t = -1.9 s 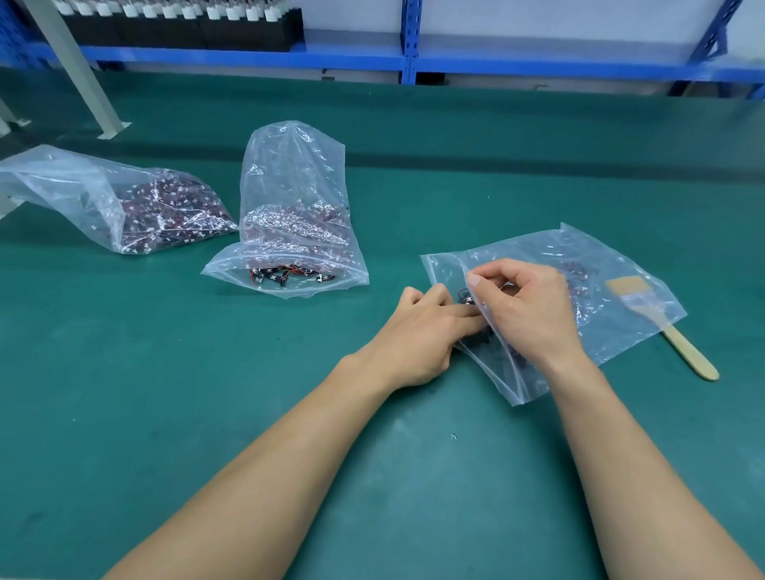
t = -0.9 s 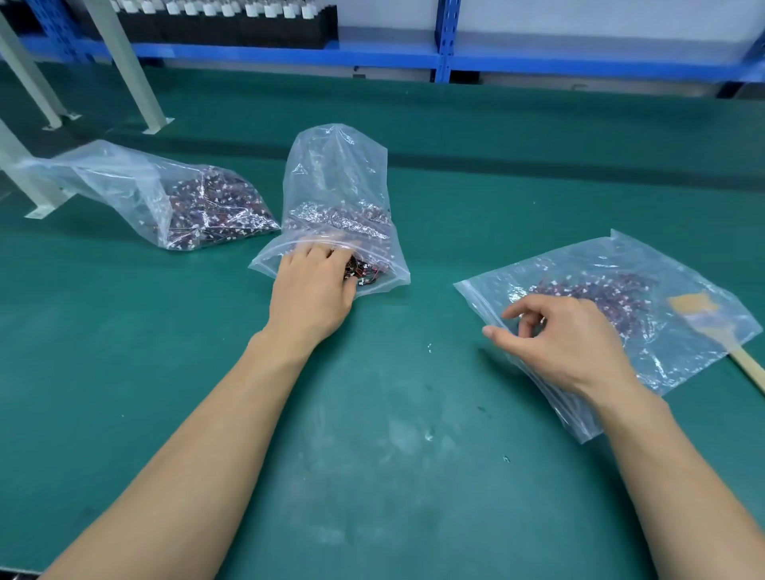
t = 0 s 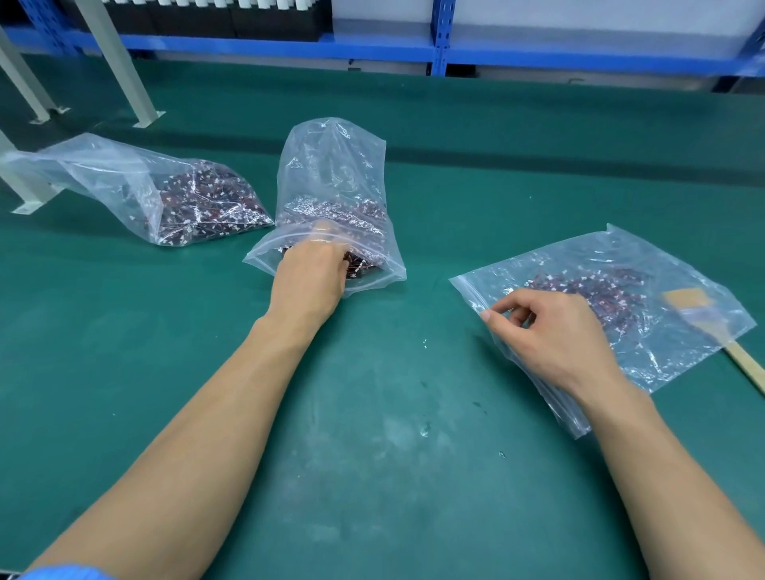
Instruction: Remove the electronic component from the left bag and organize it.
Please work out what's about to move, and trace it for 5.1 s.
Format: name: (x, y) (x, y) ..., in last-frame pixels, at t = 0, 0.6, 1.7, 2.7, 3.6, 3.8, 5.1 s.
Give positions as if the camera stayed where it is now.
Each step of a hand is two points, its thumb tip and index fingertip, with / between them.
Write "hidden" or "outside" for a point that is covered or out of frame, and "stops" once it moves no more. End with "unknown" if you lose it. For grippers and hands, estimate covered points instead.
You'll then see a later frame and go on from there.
small black wired component: hidden (336, 265) (322, 330) (323, 346) stops
left hand: (336, 262)/(330, 268) (339, 265)/(340, 255) (312, 311)/(321, 318) (317, 267)/(319, 272) (348, 294)/(352, 291) (350, 285)/(367, 288) (347, 295)/(362, 282)

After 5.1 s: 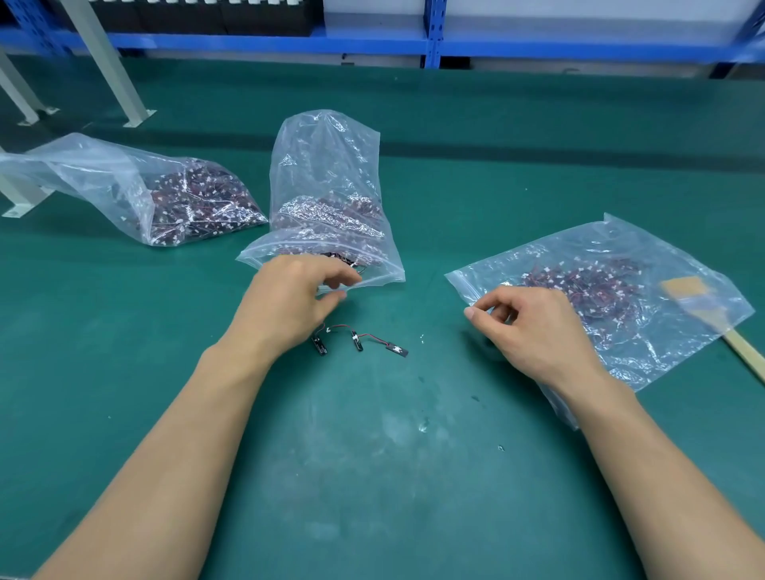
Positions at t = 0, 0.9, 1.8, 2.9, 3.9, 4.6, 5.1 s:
small black wired component: hidden (352, 272) (434, 346) (433, 353) (433, 353) (433, 353) (423, 357)
left hand: (343, 292)/(357, 278) (336, 267)/(347, 260) (416, 345)/(433, 324) (350, 270)/(353, 271) (419, 325)/(420, 319) (394, 334)/(413, 341) (430, 350)/(452, 354)
right hand: (470, 309)/(477, 321) (470, 310)/(476, 321) (468, 310)/(476, 320) (469, 310)/(475, 323) (443, 311)/(445, 315) (462, 313)/(461, 323) (457, 327)/(453, 319)

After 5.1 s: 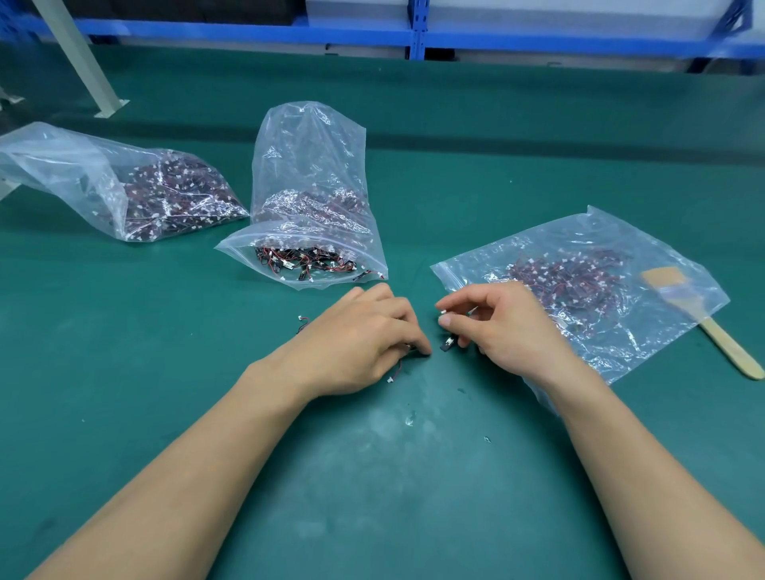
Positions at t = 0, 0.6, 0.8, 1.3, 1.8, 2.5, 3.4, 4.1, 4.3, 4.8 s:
small black wired component: hidden hidden hidden hidden hidden hidden hidden (321, 283) (320, 325) (277, 427)
small black wired component: hidden hidden hidden hidden hidden hidden hidden (310, 272) (300, 336) (304, 377)
left hand: (415, 344)/(437, 347) (410, 342)/(422, 339) (416, 349)/(421, 344) (345, 316)/(345, 315) (340, 313)/(344, 302) (318, 269)/(330, 247) (316, 262)/(326, 255) (298, 269)/(304, 259) (303, 304)/(308, 294) (297, 355)/(315, 349)
right hand: (442, 319)/(439, 312) (440, 342)/(436, 304) (438, 347)/(436, 311) (446, 313)/(447, 307) (450, 308)/(453, 306) (449, 307)/(451, 307) (446, 310)/(448, 312) stops

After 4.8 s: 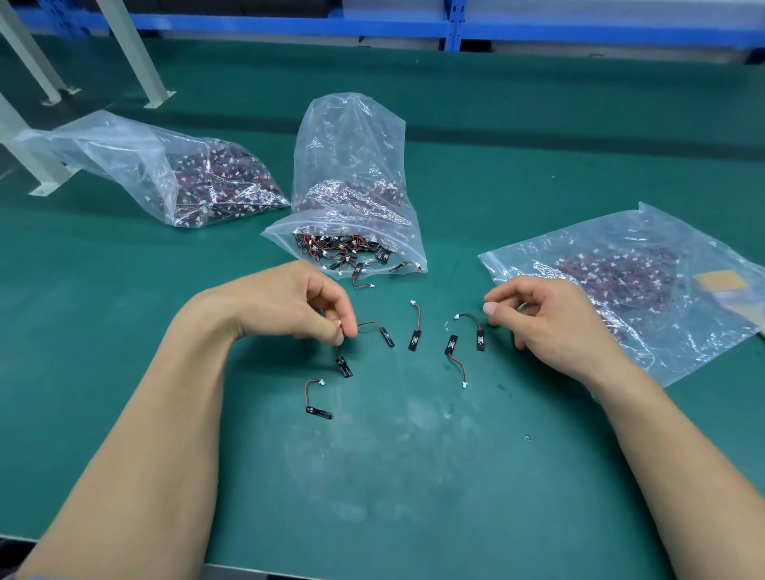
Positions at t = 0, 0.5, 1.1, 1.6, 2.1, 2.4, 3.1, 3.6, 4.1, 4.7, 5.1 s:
small black wired component: (343, 365) (377, 392) (385, 403) stops
small black wired component: hidden hidden hidden (356, 275) (424, 365) (431, 423) (418, 423) stops
small black wired component: hidden hidden hidden hidden hidden hidden hidden hidden hidden (396, 281) (485, 436)
left hand: (340, 342)/(356, 338) (367, 368)/(384, 356) (369, 274)/(361, 273) (352, 263)/(365, 253) (443, 360)/(454, 350) (436, 405)/(454, 392) (387, 278)/(405, 275) (348, 256)/(365, 246) (363, 267)/(367, 264) (396, 288)/(397, 290) (491, 397)/(495, 397)

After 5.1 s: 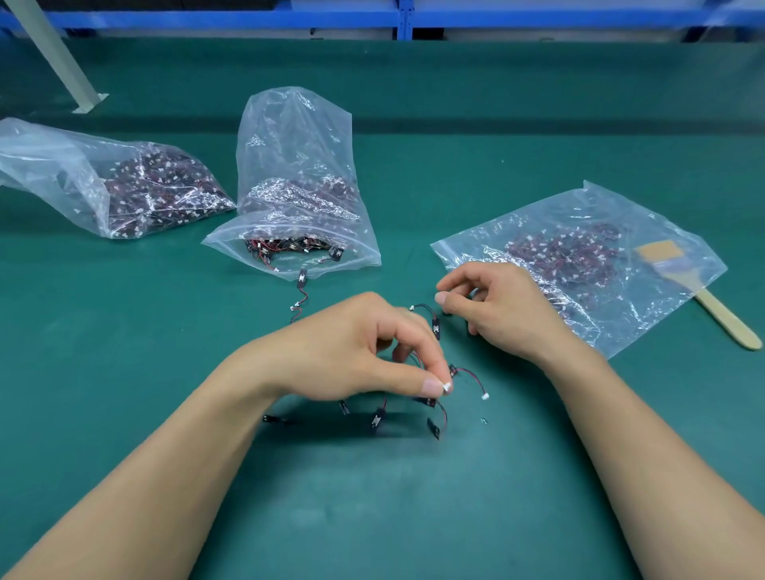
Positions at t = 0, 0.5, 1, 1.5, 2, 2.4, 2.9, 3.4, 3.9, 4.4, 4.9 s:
small black wired component: (434, 427) (415, 407) stops
small black wired component: (426, 401) (415, 396) (413, 396) (413, 396) (409, 398) (410, 402) (411, 410) (432, 391) (451, 397) stops
left hand: (439, 387)/(442, 386) (431, 378)/(440, 373) (400, 312)/(398, 304) (303, 270)/(306, 264) (291, 251)/(290, 238) (291, 249)/(290, 237) (293, 250)/(291, 238) (293, 251)/(291, 240) (290, 252)/(288, 240) (283, 258)/(286, 239) (283, 258)/(287, 237)
right hand: (438, 297)/(442, 297) (438, 296)/(442, 297) (443, 297)/(441, 299) (432, 367)/(429, 368) (411, 394)/(384, 391) (420, 397)/(396, 394) (424, 403)/(415, 405) (435, 386)/(440, 391) (453, 399)/(452, 394) (446, 352)/(439, 332) (449, 309)/(457, 314)

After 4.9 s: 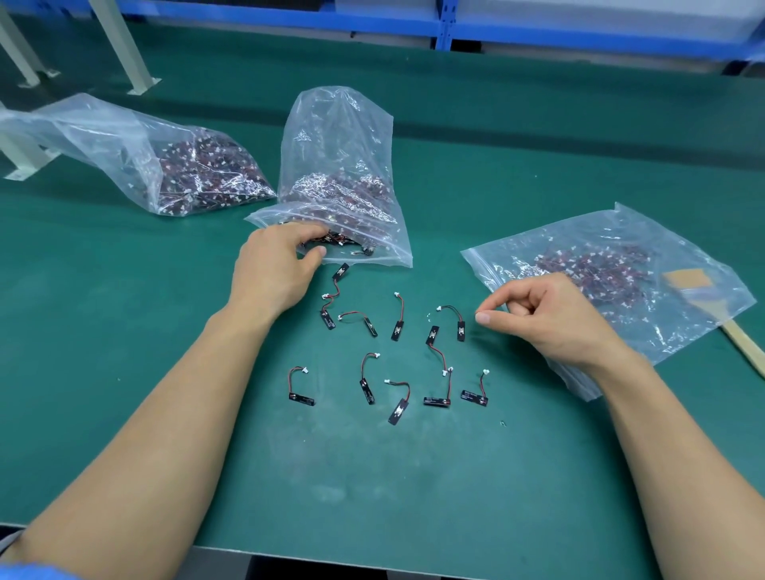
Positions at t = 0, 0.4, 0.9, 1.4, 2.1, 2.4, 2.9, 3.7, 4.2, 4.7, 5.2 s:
small black wired component: (341, 273) (341, 273) (341, 273) (341, 273) (344, 275) (332, 254) hidden hidden hidden hidden hidden
left hand: (319, 248)/(325, 229) (327, 250)/(337, 230) (323, 245)/(336, 223) (318, 238)/(334, 222) (347, 273)/(342, 277) (333, 255)/(333, 264) (319, 237)/(321, 236) (328, 251)/(329, 229) stops
right hand: (476, 313)/(484, 318) (473, 312)/(482, 323) (468, 310)/(479, 323) (474, 301)/(483, 315) (477, 296)/(486, 313) stops

